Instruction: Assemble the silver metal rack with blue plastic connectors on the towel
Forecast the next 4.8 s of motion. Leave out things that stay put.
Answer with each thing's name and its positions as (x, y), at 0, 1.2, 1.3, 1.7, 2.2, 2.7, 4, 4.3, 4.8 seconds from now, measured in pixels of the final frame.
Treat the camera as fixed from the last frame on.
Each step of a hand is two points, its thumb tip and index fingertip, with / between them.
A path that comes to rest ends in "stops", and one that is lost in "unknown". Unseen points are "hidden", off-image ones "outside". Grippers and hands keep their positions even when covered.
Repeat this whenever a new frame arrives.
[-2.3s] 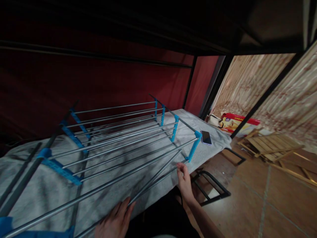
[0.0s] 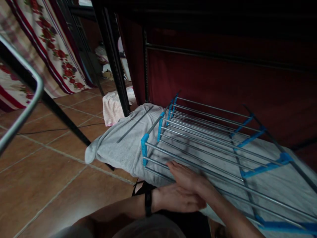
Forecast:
silver metal rack with blue connectors: (206, 147) (203, 145) (204, 145) (205, 146) (205, 146) (205, 147) (203, 145) (203, 144) (202, 142)
silver metal rod: hidden hidden (200, 172) (202, 176) (203, 179) (204, 179) (200, 175) (206, 172) (211, 182)
left hand: (193, 207)/(205, 212) (141, 141)/(145, 150) (145, 143)/(149, 148) (146, 144)/(153, 151) (146, 144)/(154, 152) (146, 144)/(154, 152) (145, 142)/(150, 150) unknown

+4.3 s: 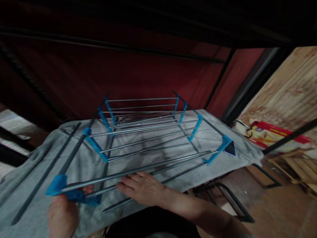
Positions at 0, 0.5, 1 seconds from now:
silver metal rod: (156, 172) (165, 175) (165, 175)
right hand: (127, 194)/(117, 188) (199, 185)/(196, 177) (206, 165)/(206, 161)

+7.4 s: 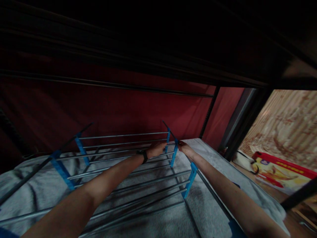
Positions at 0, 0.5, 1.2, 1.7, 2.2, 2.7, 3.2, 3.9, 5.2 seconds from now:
silver metal rack with blue connectors: hidden (131, 172) (132, 174) (133, 173) (132, 184) (133, 187) (115, 192) (115, 188) (127, 187)

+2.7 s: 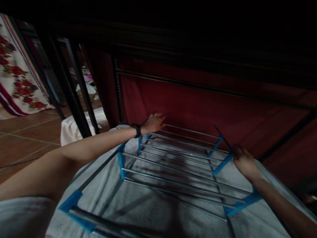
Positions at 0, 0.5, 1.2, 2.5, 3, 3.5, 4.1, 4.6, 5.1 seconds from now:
silver metal rack with blue connectors: (176, 171) (170, 166) (168, 164) (173, 168) (169, 165) (171, 167) stops
left hand: (165, 124)/(167, 117) (146, 129)/(145, 130) (146, 130)/(145, 130) unknown
right hand: (234, 154)/(229, 147) (169, 156)/(165, 150) (152, 150)/(149, 149) (140, 145)/(141, 144) unknown

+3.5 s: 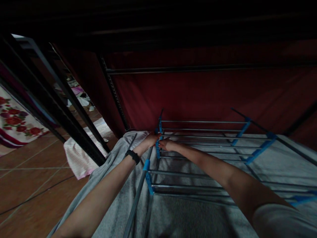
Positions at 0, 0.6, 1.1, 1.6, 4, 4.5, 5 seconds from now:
silver metal rack with blue connectors: (203, 169) (203, 168) (203, 169) (202, 170) (205, 170) (206, 171) (218, 177)
left hand: (163, 134)/(162, 137) (164, 134)/(162, 136) (162, 133)/(160, 136) (162, 134)/(161, 135) (163, 133)/(162, 135) (164, 132)/(159, 135) (166, 130)/(163, 129)
right hand: (159, 146)/(159, 148) (159, 146)/(160, 148) (159, 146)/(159, 147) (160, 146)/(160, 143) (166, 147)/(166, 144) (207, 179)/(197, 166) outside/(315, 216)

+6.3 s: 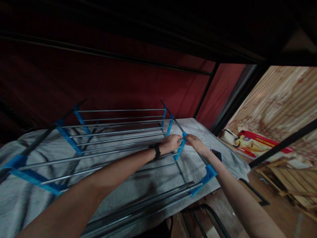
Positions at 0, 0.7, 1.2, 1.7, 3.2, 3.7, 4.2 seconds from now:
silver metal rack with blue connectors: (131, 157) (131, 155) (130, 156) (129, 155) (124, 154) stops
left hand: (181, 143)/(182, 141) (181, 141)/(181, 143) (180, 141)/(180, 143) (180, 142)/(179, 144) (164, 147)/(162, 146) stops

